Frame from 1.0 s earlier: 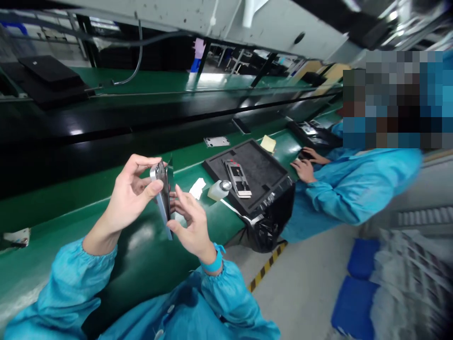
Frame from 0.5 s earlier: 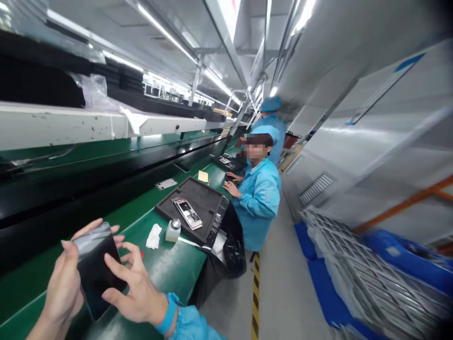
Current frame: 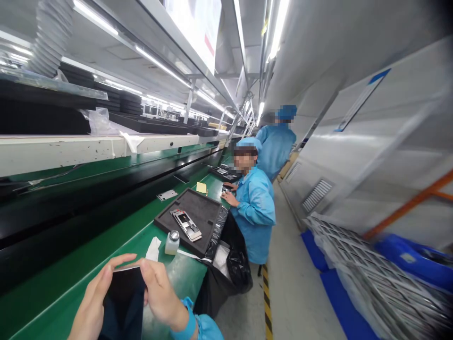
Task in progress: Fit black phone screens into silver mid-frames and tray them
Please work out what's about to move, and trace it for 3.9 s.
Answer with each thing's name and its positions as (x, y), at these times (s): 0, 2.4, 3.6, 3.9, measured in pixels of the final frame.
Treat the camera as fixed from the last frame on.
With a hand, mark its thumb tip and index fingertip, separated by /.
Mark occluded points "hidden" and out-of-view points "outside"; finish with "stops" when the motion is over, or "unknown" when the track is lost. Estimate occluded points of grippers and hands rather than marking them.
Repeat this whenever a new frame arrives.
black-screen phone with silver frame: (124, 304) (94, 284) (163, 191) (163, 191)
left hand: (116, 257)/(132, 258) (37, 256)/(79, 241) (168, 184)/(159, 177) (189, 186)/(182, 180)
right hand: (142, 258)/(134, 287) (135, 292)/(132, 331) (189, 235)/(193, 225) (189, 235)/(194, 227)

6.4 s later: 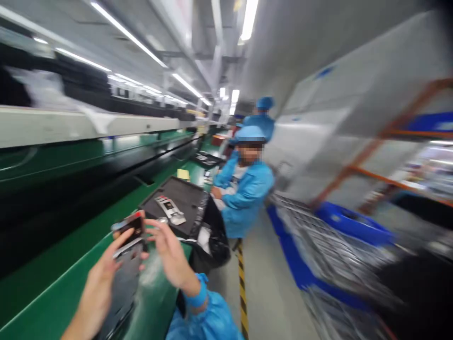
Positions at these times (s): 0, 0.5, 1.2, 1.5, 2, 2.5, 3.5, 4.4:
silver phone mid-frame: (125, 288) (132, 263) (54, 270) (59, 286) (78, 313) (63, 322) (55, 276) (70, 278)
black phone screen: (130, 230) (131, 233) (25, 220) (55, 222) (106, 237) (149, 247) (113, 275) (95, 262)
left hand: (119, 249)/(137, 233) (133, 282)/(133, 237) outside/(37, 216) outside/(57, 216) (25, 259)/(93, 229) outside/(67, 238) outside/(15, 228) (27, 265)/(47, 238)
right hand: (155, 238)/(140, 227) (142, 225)/(141, 222) (119, 264)/(129, 270) (124, 265)/(128, 269) (117, 255)/(109, 263) (157, 265)/(132, 257) (122, 312)/(109, 266) (99, 313)/(96, 256)

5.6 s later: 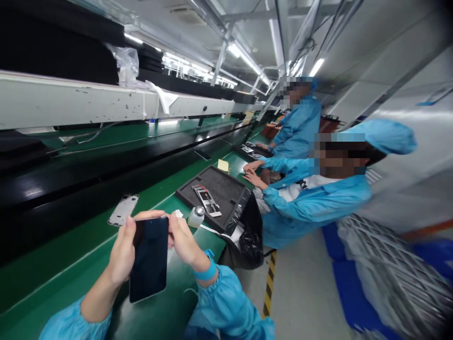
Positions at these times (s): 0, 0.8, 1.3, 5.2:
black phone screen: (149, 258) (153, 263) (135, 250) (149, 186)
silver phone mid-frame: (123, 210) (123, 210) hidden (170, 183)
left hand: (129, 212)/(159, 215) (117, 218)/(152, 220) (39, 224)/(103, 210) (181, 191)/(166, 176)
right hand: (170, 217)/(155, 232) (157, 216)/(163, 251) (147, 284)/(161, 309) unknown

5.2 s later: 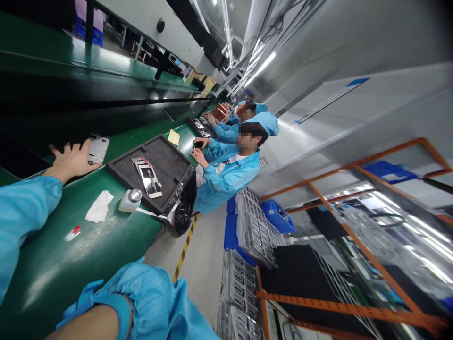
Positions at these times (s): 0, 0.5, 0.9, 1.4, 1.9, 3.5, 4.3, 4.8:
silver phone mid-frame: (97, 149) (101, 145) (56, 132) outside (23, 280) hidden (14, 319) (66, 269)
black phone screen: (147, 177) (147, 177) (147, 177) (147, 177) (147, 177) (149, 178) (77, 203) (64, 209)
left hand: (111, 164)/(88, 139) (106, 158)/(90, 138) (43, 139)/outside unknown

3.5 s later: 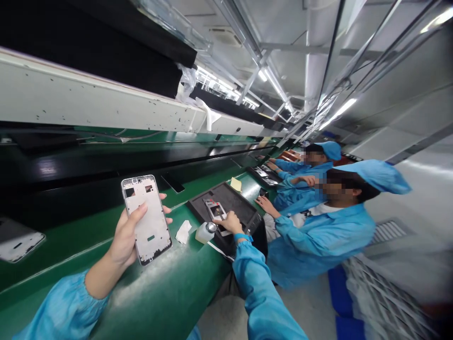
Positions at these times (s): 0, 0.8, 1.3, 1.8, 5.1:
silver phone mid-frame: (147, 218) (183, 259) (194, 250) (161, 207) (36, 289)
black phone screen: (219, 216) (198, 215) (195, 216) (161, 180) hidden
left hand: (150, 200)/(160, 196) (196, 252)/(202, 243) (205, 273)/(197, 219) (180, 222)/(166, 193) outside/(15, 191)
right hand: (217, 213)/(222, 211) (207, 221)/(198, 226) (218, 212)/(205, 204) (201, 227)/(197, 234) unknown

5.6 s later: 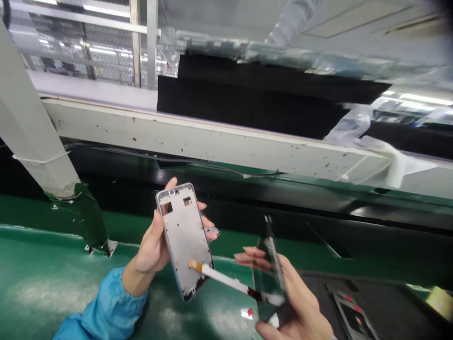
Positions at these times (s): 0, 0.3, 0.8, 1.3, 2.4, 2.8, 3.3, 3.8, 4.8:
silver phone mid-frame: (185, 241) (176, 226) (190, 231) (198, 235) hidden hidden hidden hidden hidden
black phone screen: (270, 274) (246, 262) (214, 238) (209, 237) (212, 265) (227, 284) (221, 276) (184, 227) (174, 219)
left hand: (156, 211)/(173, 179) (150, 206)/(162, 175) (180, 228)/(184, 191) (196, 230)/(194, 197) (201, 215)/(229, 231) (223, 242)/(245, 247) (214, 217)/(226, 231) (154, 187)/(174, 188) unknown
right hand: (248, 308)/(245, 254) (242, 309)/(243, 254) (213, 281)/(219, 229) (205, 272)/(206, 224) (247, 244)/(215, 224) (245, 250)/(226, 266) (246, 240)/(232, 265) (208, 254)/(210, 284) (167, 256)/(179, 277)

